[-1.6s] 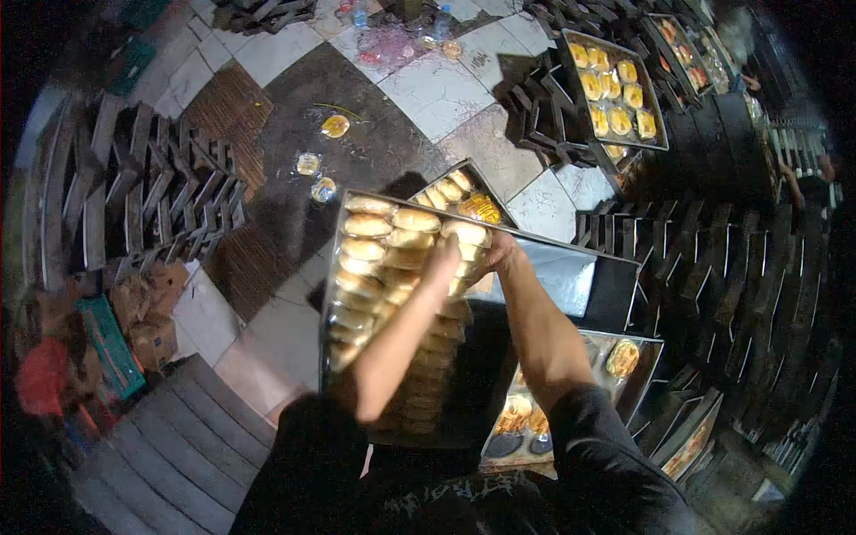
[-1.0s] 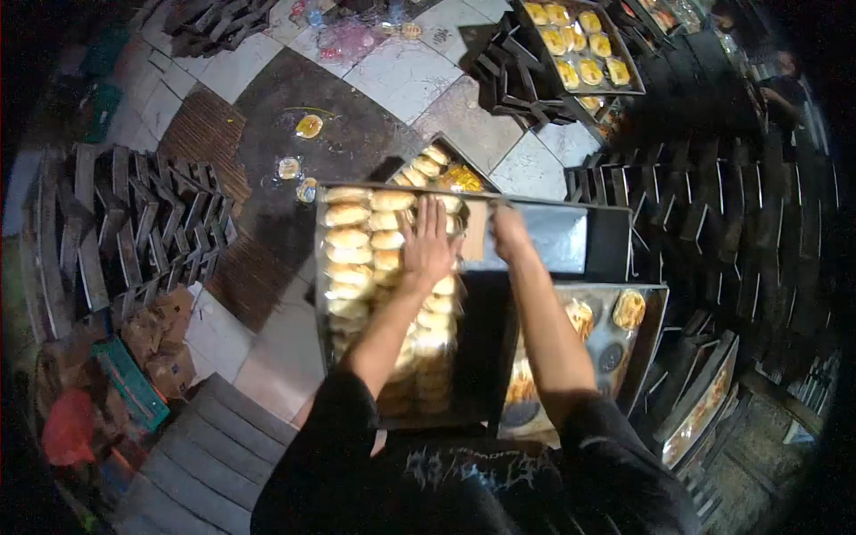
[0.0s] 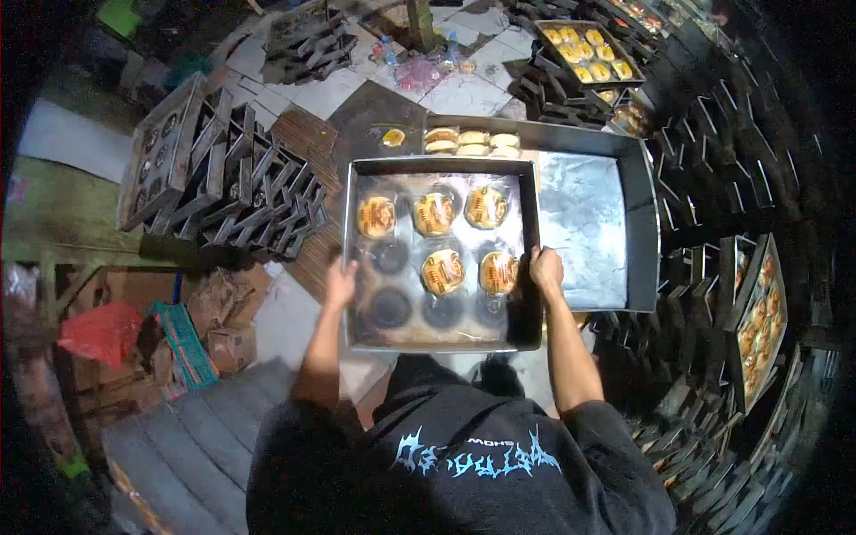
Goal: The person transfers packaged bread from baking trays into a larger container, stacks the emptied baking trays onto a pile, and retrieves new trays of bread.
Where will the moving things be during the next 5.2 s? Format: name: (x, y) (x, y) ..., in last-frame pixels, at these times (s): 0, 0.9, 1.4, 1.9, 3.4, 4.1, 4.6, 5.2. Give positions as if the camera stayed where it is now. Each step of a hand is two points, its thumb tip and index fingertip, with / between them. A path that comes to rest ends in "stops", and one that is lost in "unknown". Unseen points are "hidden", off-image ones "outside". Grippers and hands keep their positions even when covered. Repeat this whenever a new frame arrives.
bunch of wrapped buns: (465, 241) (474, 261) (445, 202) (405, 210) (537, 285) stops
single wrapped bun: (376, 217) (376, 217) (376, 217) (376, 217) (376, 217) (376, 217) (413, 210) (532, 245)
left hand: (356, 258)/(352, 252) (460, 227)/(451, 232) (432, 161)/(415, 178) (389, 195)/(405, 202) (540, 246)/(535, 246) (523, 213)/(520, 202) (392, 197)/(410, 208) (389, 273)/(392, 277)
right hand: (537, 244)/(543, 254) (490, 242)/(508, 248) (464, 175)/(466, 186) (428, 184)/(441, 189) (561, 254)/(556, 256) (585, 226)/(582, 225) (413, 207)/(438, 187) (543, 230)/(540, 236)

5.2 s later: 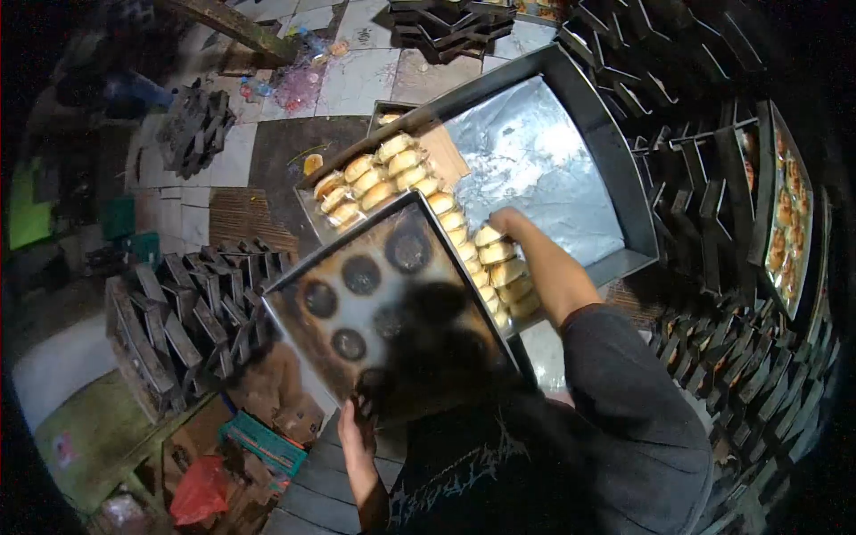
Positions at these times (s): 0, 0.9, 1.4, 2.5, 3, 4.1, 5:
nine-mould metal baking tray: (388, 310) (179, 331) (122, 376) hidden (121, 365) stops
nine-mould metal baking tray: (785, 214) (785, 214) (785, 214) (772, 283) (450, 381) (379, 326) (379, 326)
bunch of wrapped buns: hidden hidden hidden hidden hidden (448, 381) (312, 302)
left hand: (347, 397)/(355, 388) (204, 449)/(187, 432) (145, 439)/(138, 432) (533, 298)/(520, 263) (306, 379)/(333, 358) (420, 375)/(423, 367) (276, 301)/(311, 290)
right hand: (491, 221)/(492, 226) (159, 323)/(166, 281) (255, 422)/(263, 385) (738, 342)/(743, 338) (600, 405)/(602, 371) (442, 375)/(465, 349) (283, 299)/(311, 281)

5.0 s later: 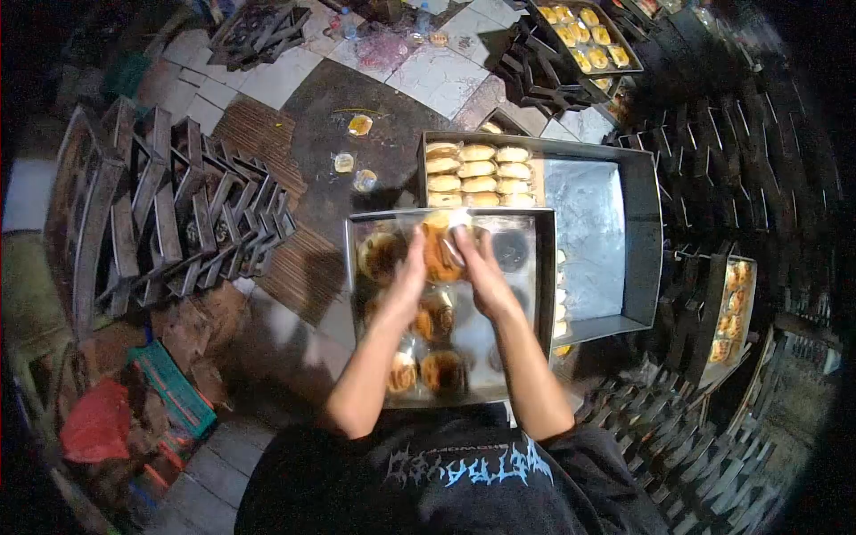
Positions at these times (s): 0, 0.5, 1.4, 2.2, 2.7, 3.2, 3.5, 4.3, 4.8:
bunch of wrapped buns: (444, 246) (433, 241) (561, 214) (557, 225) stops
pair of wrapped buns: (437, 342) (437, 342) (437, 342) (437, 342) (444, 340) (541, 346) (608, 191) (539, 167) (544, 164)
left hand: (418, 226)/(433, 235) (407, 229)/(423, 227) (568, 186)/(557, 188) (421, 396)/(411, 384) (425, 336)/(406, 327) (545, 320)/(515, 311) (610, 165)/(617, 177) (601, 218)/(588, 189) (366, 341)/(355, 335)
right hand: (467, 226)/(467, 226) (458, 223)/(474, 217) (573, 184)/(557, 186) (565, 268)/(560, 271) (468, 339)/(461, 333) (554, 341)/(574, 313) (615, 174)/(603, 173) (557, 151)/(548, 155) (550, 314)/(557, 304)

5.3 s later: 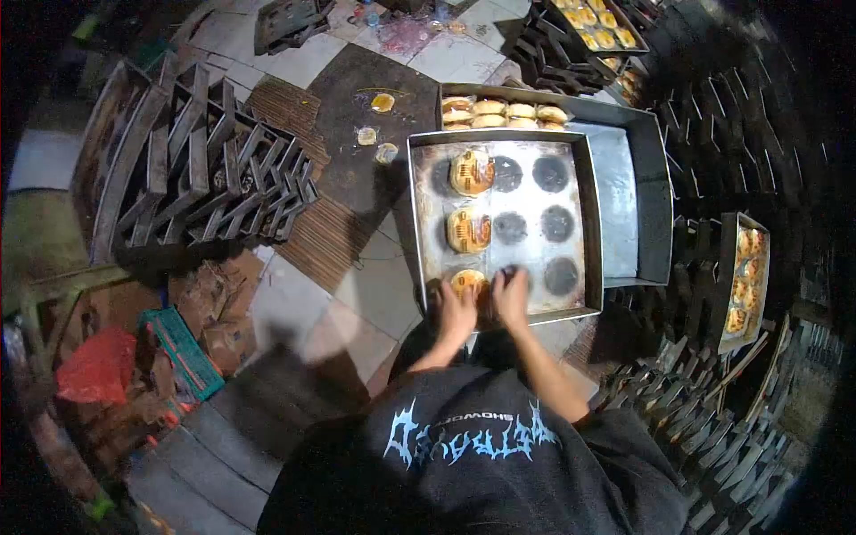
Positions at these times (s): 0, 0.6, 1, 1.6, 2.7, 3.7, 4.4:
nine-mould metal baking tray: (506, 227) (506, 227) (506, 227) (506, 227) (436, 180) (68, 185) (97, 129)
bunch of wrapped buns: (468, 247) (465, 190) (509, 197) (593, 265) hidden hidden (590, 260)
left hand: (460, 284)/(445, 276) (456, 149)/(458, 158) (533, 171)/(521, 176) (605, 233)/(591, 235) (330, 256)/(308, 227) (88, 179)/(79, 218) (324, 198)/(302, 187)
right hand: (504, 270)/(514, 269) (496, 166)/(505, 178) (555, 179)/(552, 182) (597, 231)/(585, 238) (565, 217)/(563, 214) (498, 241)/(502, 238) (727, 354)/(711, 357)

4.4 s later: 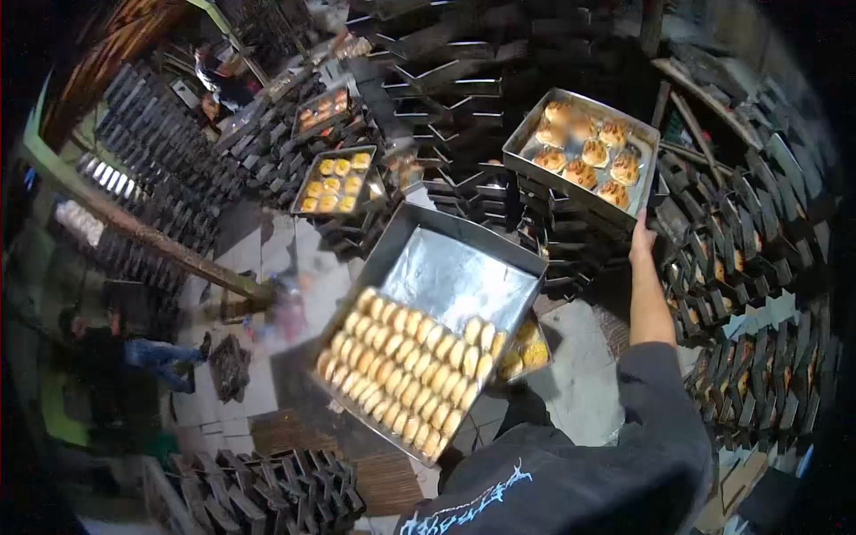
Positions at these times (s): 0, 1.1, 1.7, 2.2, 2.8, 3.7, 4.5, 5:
nine-mould metal baking tray: (583, 154) (435, 424) (385, 426) (387, 420) stops
bunch of wrapped buns: hidden hidden (429, 425) (448, 411) (385, 386) (330, 398) (431, 281) (430, 302)
left hand: (288, 487)/(279, 488) (354, 451)/(360, 443) (405, 457)/(401, 450) (432, 418)/(438, 418) (361, 379)/(360, 384) (307, 398)/(327, 398) (410, 275)/(424, 269) (456, 294)/(439, 294)
right hand: (640, 209)/(644, 226) (538, 420)/(534, 415) (450, 451)/(463, 453) (443, 400)/(453, 391) (375, 363)/(394, 358) (317, 382)/(342, 376) (419, 254)/(419, 273) (417, 282)/(419, 291)

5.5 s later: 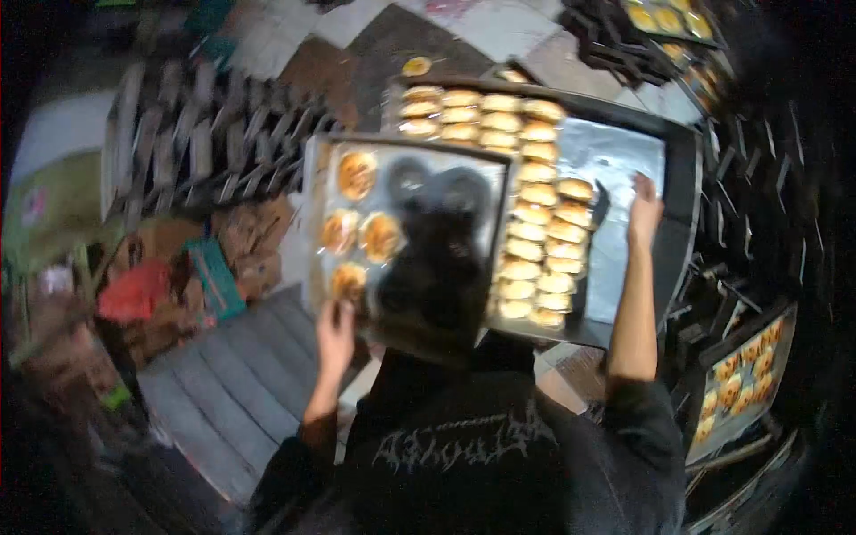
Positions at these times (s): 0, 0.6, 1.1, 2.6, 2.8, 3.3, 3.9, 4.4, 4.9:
nine-mould metal baking tray: (405, 247) (389, 229) (389, 229) (389, 229) (389, 229) (389, 229) (289, 180) (61, 206) (86, 173)
bunch of wrapped buns: (356, 231) (353, 244) (336, 180) (587, 139) (583, 131) (588, 145) hidden hidden hidden
left hand: (351, 302)/(348, 291) (328, 216)/(333, 221) (309, 154)/(328, 154) (587, 109)/(600, 120) (599, 168)/(590, 144) (448, 261)/(438, 233) (202, 251)/(198, 213) (71, 254)/(73, 250) (93, 223)/(97, 215)
right hand: (629, 175)/(627, 171) (348, 228)/(361, 228) (345, 167)/(368, 173) (596, 113)/(581, 112) (590, 113)/(576, 111) (642, 155)/(632, 153) (439, 198)/(432, 192) (133, 226)/(148, 202) (509, 415)/(498, 400)

